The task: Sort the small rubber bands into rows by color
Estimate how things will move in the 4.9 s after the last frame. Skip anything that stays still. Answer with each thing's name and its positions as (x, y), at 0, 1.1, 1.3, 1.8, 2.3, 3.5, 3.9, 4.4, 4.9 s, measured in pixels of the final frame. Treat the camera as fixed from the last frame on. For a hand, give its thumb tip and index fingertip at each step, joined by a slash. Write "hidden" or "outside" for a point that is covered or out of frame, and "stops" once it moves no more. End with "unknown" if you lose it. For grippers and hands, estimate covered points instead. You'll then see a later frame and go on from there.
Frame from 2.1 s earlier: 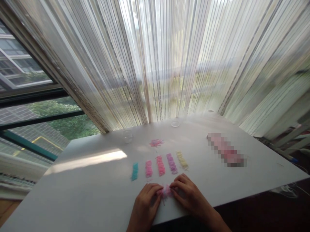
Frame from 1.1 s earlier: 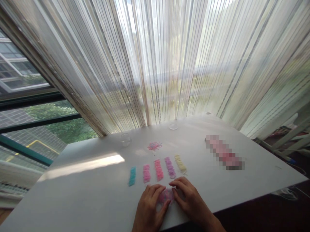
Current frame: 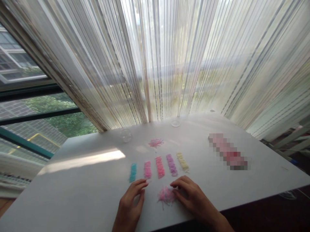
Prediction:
left hand: (144, 190)/(148, 186) (167, 195)/(167, 188) (166, 193)/(167, 189) (169, 190)/(170, 188) (158, 189)/(158, 188) (166, 191)/(168, 188) (168, 192)/(169, 192) (167, 191)/(169, 189) (168, 192)/(169, 189)

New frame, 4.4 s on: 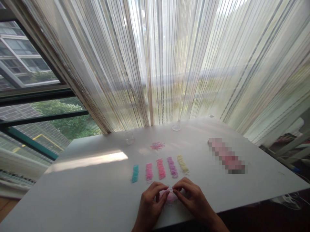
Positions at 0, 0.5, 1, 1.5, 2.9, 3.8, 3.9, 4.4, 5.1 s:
left hand: (168, 192)/(170, 191) (169, 193)/(170, 190) (168, 192)/(170, 192) (167, 191)/(169, 191) (167, 192)/(168, 193) (147, 187)/(146, 187) (155, 190)/(154, 190) (169, 192)/(171, 191) (160, 188)/(163, 187)

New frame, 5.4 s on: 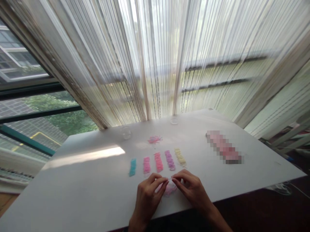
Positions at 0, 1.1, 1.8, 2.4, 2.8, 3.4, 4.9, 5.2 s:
small teal rubber band: hidden hidden hidden hidden (135, 177) (130, 172) hidden hidden
left hand: (166, 183)/(168, 181) (156, 182)/(158, 179) (157, 182)/(162, 179) (158, 185)/(161, 184) (135, 180)/(135, 178) (129, 172)/(129, 173) (163, 194)/(165, 182) (165, 188)/(167, 181)
right hand: (173, 179)/(171, 180) (176, 177)/(172, 178) (170, 178)/(169, 181) (167, 181)/(165, 184) (177, 178)/(175, 180) (176, 179)/(174, 180) (175, 187)/(168, 184) (175, 186)/(171, 187)

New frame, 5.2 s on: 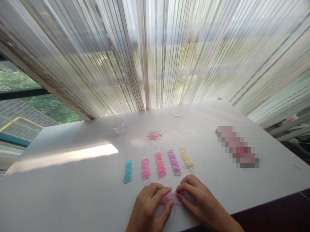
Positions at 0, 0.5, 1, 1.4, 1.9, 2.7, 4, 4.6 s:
small light pink rubber band: hidden hidden hidden hidden hidden (169, 190) (143, 180) (156, 179)
left hand: (169, 200)/(172, 191) (172, 196)/(175, 198) (172, 196)/(179, 196) (168, 195)/(173, 195) (165, 193)/(167, 192) (165, 193)/(168, 192) (141, 184)/(143, 181) (153, 182)/(157, 180)
right hand: (180, 194)/(176, 195) (180, 195)/(176, 197) (181, 191)/(176, 192) (179, 195)/(175, 192) (173, 191)/(170, 193) (174, 189)/(172, 192) (180, 190)/(177, 190) (181, 187)/(176, 184)

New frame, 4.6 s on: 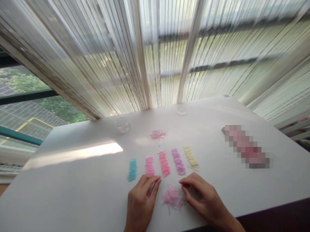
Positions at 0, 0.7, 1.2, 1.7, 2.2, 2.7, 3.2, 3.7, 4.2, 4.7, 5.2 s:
small light pink rubber band: (160, 178) (147, 179) (149, 180) stops
left hand: (157, 181)/(161, 179) (143, 183)/(146, 179) (144, 183)/(147, 181) (144, 184)/(148, 183) (145, 183)/(148, 182) (146, 185)/(148, 184) (145, 183)/(148, 180) (147, 184)/(146, 180) (157, 189)/(157, 186) (176, 195)/(180, 192) (174, 194)/(176, 194)
right hand: (186, 186)/(180, 183) (186, 188)/(182, 191) (185, 187)/(182, 191) (183, 189)/(182, 193) (185, 189)/(186, 195) (185, 190)/(185, 195) (184, 190)/(185, 195) (185, 190)/(184, 194) (184, 189)/(182, 192) stops

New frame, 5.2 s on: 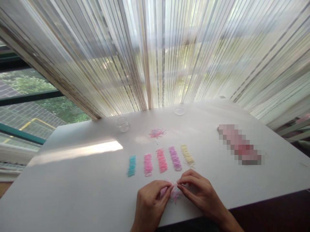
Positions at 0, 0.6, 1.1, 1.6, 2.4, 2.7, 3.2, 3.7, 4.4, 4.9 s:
small coral pink rubber band: (175, 184) (162, 173) (161, 166) hidden hidden hidden hidden hidden hidden hidden
small yellow rubber band: hidden hidden hidden hidden hidden (173, 184) (175, 184) (191, 157) hidden hidden
left hand: (171, 187)/(173, 187) (160, 175)/(163, 174) (159, 167)/(161, 166) (160, 192)/(164, 187) (169, 190)/(171, 185) (170, 188)/(173, 186) (169, 187)/(172, 185) (163, 188)/(166, 188) (165, 192)/(167, 187) (168, 196)/(171, 193)
right hand: (180, 185)/(178, 185) (179, 183)/(176, 183) (179, 183)/(176, 184) (179, 186)/(175, 186) (177, 188)/(174, 191) (177, 187)/(174, 186) (180, 184)/(179, 187) (193, 156)/(191, 157) (183, 192)/(176, 188) (185, 193)/(181, 195)

